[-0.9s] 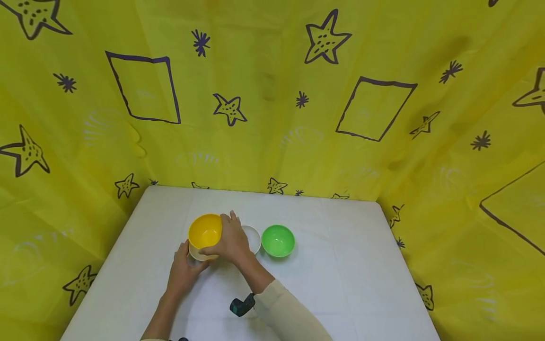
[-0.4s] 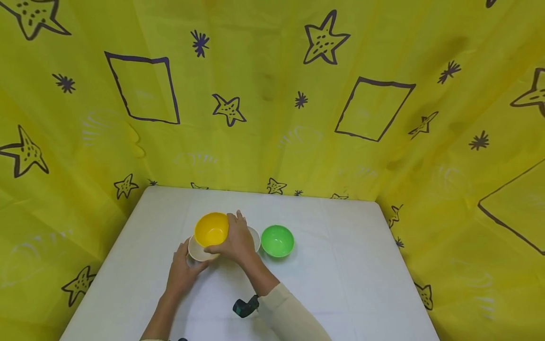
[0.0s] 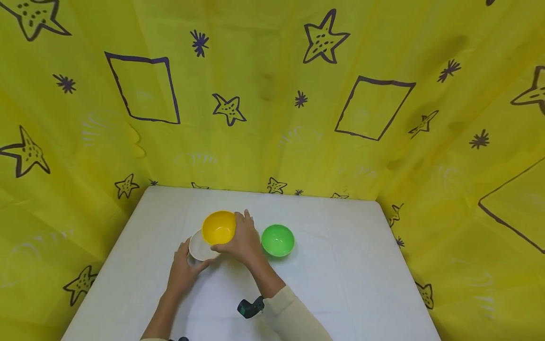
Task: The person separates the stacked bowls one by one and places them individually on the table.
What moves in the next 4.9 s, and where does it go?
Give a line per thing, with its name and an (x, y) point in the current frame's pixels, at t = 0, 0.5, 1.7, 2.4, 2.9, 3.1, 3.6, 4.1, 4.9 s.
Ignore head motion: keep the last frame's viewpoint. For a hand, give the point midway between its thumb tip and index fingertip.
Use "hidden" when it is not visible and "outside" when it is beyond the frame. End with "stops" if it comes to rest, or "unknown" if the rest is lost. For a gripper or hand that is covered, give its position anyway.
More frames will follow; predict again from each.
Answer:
yellow bowl: (219, 229) (233, 226) (263, 224) (281, 228) (291, 227) (295, 227) (304, 230) (309, 235) (310, 241)
right hand: (228, 229) (241, 227) (271, 226) (289, 229) (299, 230) (302, 230) (310, 234) (316, 239) (317, 245)

